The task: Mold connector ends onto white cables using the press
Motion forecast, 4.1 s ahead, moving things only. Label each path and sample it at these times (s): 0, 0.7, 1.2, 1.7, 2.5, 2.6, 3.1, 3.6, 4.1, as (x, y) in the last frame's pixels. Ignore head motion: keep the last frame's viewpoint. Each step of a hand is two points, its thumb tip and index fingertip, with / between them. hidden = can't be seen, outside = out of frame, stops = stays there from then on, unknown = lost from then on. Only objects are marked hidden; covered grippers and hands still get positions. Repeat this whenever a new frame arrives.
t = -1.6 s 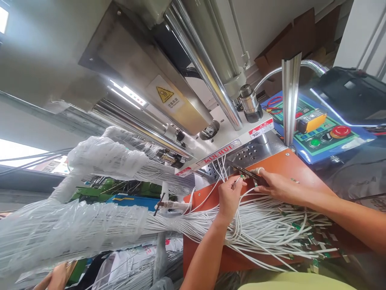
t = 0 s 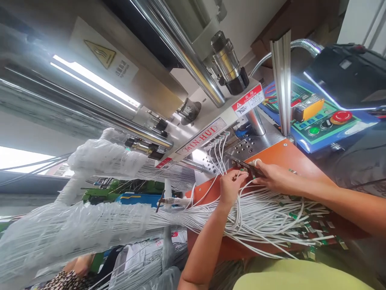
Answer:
dark metal fixture bar: (244, 166) (242, 165) (243, 164) (245, 165) (236, 167) (235, 166) (238, 167) (239, 165) (241, 164)
bunch of white cables with connectors: (242, 187) (238, 184) (240, 183) (241, 184) (238, 182) stops
left hand: (247, 175)/(246, 173) (230, 168)/(232, 165) (238, 173)/(240, 171) (238, 172)/(239, 169) (253, 178)/(251, 177) (250, 180)/(251, 180) (227, 176)/(225, 172) (232, 170)/(232, 169) (234, 170)/(236, 170)
right hand: (255, 179)/(257, 173) (253, 180)/(251, 172) (253, 180)/(252, 172) (254, 180)/(256, 174) (251, 185)/(242, 167) (251, 183)/(243, 165) (252, 181)/(247, 168) (253, 181)/(253, 172) (254, 180)/(251, 172)

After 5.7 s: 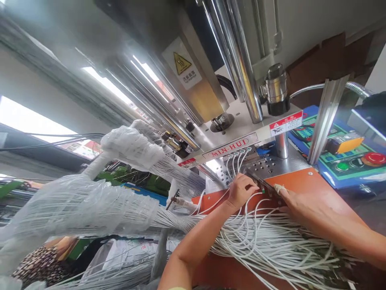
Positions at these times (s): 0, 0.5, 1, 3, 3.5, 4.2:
dark metal fixture bar: hidden (273, 197) (273, 197) (273, 197) (273, 197) (285, 199)
dark metal fixture bar: hidden hidden hidden (253, 155) (283, 168) (282, 171)
bunch of white cables with connectors: (235, 165) (236, 161) (234, 162) (255, 170) (185, 187) hidden
bunch of white cables with connectors: (253, 203) (260, 200) (260, 200) (260, 200) (260, 200) (265, 205)
left hand: (258, 186)/(256, 187) (235, 167)/(232, 169) (237, 163)/(239, 169) (247, 176)/(247, 180) (170, 174)/(165, 178) (258, 189)/(263, 180)

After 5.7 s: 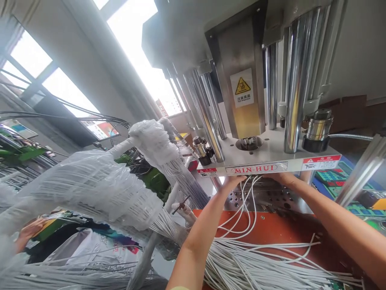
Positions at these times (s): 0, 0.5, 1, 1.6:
left hand: (246, 178)/(244, 175) (240, 170)/(242, 167) (239, 176)/(242, 176) (240, 183)/(248, 176)

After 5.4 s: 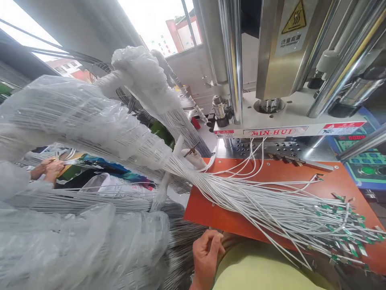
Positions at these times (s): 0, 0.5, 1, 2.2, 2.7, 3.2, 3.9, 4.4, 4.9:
dark metal fixture bar: (300, 162) (300, 162) (300, 162) (300, 162) (300, 162) (300, 162) (283, 155) (295, 165) (290, 160)
bunch of white cables with connectors: hidden (268, 184) (271, 178) (329, 191) (323, 185) (324, 181) (286, 176) (280, 172) (285, 181)
left hand: (219, 233)/(224, 240) (268, 189)/(265, 181) (259, 178)/(262, 176) (337, 197)/(316, 200) (335, 186)/(318, 191) (336, 192)/(316, 197) (296, 168)/(293, 169) (298, 161)/(295, 168) (303, 180)/(295, 183)

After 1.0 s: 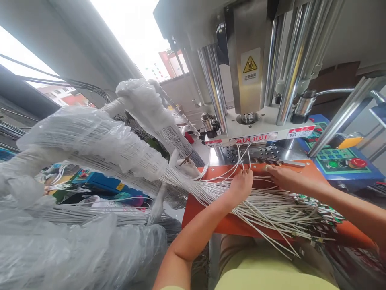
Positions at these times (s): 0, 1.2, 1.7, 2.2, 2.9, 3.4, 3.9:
dark metal fixture bar: (282, 163) (282, 163) (282, 163) (282, 163) (265, 158) (274, 165) (269, 161)
bunch of white cables with connectors: (258, 178) (297, 179) (293, 175) (292, 171) (269, 174) (263, 170) (268, 178)
left hand: (248, 179)/(251, 177) (299, 181)/(288, 188) (298, 173)/(290, 181) (300, 178)/(291, 186) (275, 165)/(274, 167) (275, 160)/(275, 166) (281, 175)/(276, 179)
right hand: (273, 175)/(267, 175) (299, 181)/(297, 157) (291, 184)/(283, 166) (309, 162)/(292, 155) (288, 160)/(278, 159) (285, 174)/(280, 170) (282, 173)/(279, 172)

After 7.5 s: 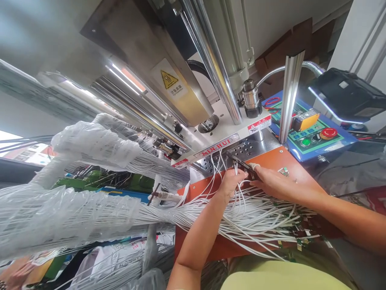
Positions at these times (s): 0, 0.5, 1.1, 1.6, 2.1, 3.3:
dark metal fixture bar: (242, 164) (245, 167) (252, 168) (245, 167) stops
left hand: (251, 173)/(244, 178) (241, 166)/(242, 169) (250, 162)/(251, 164) (238, 171)/(234, 160) (238, 173)/(240, 173) (237, 164)/(235, 166)

